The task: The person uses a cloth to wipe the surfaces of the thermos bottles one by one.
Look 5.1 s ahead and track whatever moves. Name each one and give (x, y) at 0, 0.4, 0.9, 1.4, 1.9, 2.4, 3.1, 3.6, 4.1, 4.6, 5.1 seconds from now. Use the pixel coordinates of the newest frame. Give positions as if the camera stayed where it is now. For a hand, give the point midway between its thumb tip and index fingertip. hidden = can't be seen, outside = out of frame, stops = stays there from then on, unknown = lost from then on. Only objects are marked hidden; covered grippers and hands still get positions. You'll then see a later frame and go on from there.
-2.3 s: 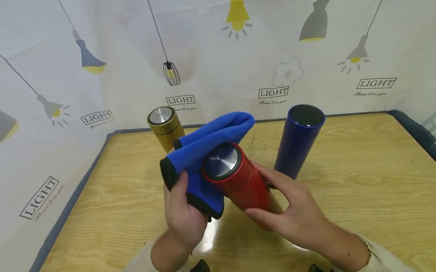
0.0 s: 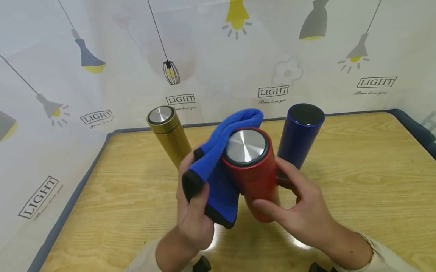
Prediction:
blue cloth with black trim: (217, 165) (232, 190) (243, 200) (250, 200) (253, 204) (252, 200) (244, 190) (237, 183) (235, 181) (223, 169) (213, 159)
red thermos bottle: (255, 175) (268, 171) (283, 167) (294, 164) (303, 161) (299, 164) (298, 153) (274, 158) (266, 158) (260, 161) (259, 162)
left hand: (210, 161) (237, 168) (251, 174) (245, 169) (248, 173) (244, 169) (238, 163) (231, 159) (229, 158) (214, 152) (197, 146)
right hand: (258, 178) (267, 177) (278, 177) (285, 176) (290, 175) (289, 181) (289, 166) (272, 164) (268, 159) (262, 160) (261, 158)

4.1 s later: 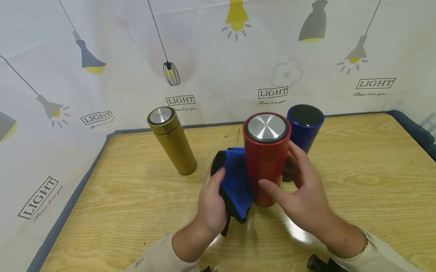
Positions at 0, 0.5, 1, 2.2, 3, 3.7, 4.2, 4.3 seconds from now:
blue cloth with black trim: (234, 182) (222, 170) (213, 159) (204, 156) (157, 179) (136, 192) (134, 193) (131, 190)
left hand: (229, 159) (213, 152) (197, 147) (190, 145) (142, 163) (112, 177) (110, 178) (105, 176)
right hand: (267, 160) (262, 161) (260, 159) (260, 173) (216, 169) (182, 142) stops

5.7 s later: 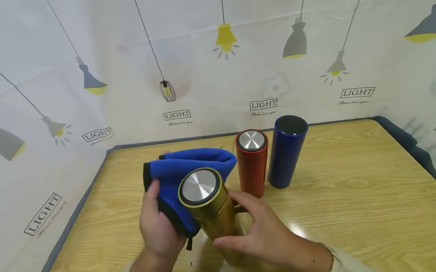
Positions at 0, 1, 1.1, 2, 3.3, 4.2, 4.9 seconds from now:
blue cloth with black trim: (177, 180) (191, 194) (192, 194) (192, 195) (200, 203) (194, 202) (188, 197)
gold thermos bottle: (214, 214) (223, 200) (225, 199) (224, 199) (232, 194) (225, 197) (221, 201)
left hand: (168, 164) (192, 181) (197, 187) (201, 192) (206, 196) (199, 192) (191, 189)
right hand: (216, 213) (223, 205) (225, 204) (226, 204) (232, 201) (228, 206) (228, 207)

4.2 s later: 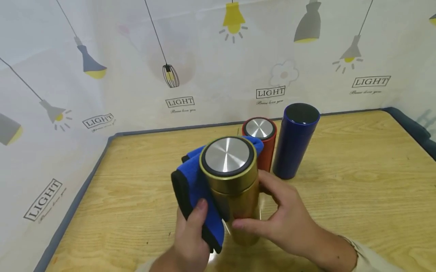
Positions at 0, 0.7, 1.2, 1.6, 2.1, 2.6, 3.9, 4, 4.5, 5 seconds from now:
blue cloth with black trim: (198, 193) (192, 189) (186, 185) (193, 189) (192, 188) (191, 189) stops
gold thermos bottle: (234, 190) (230, 194) (225, 195) (231, 194) (228, 195) (228, 195) (226, 191) stops
left hand: (203, 183) (196, 180) (192, 178) (201, 180) (197, 177) (202, 180) (207, 181) (207, 182) (214, 181) (213, 181)

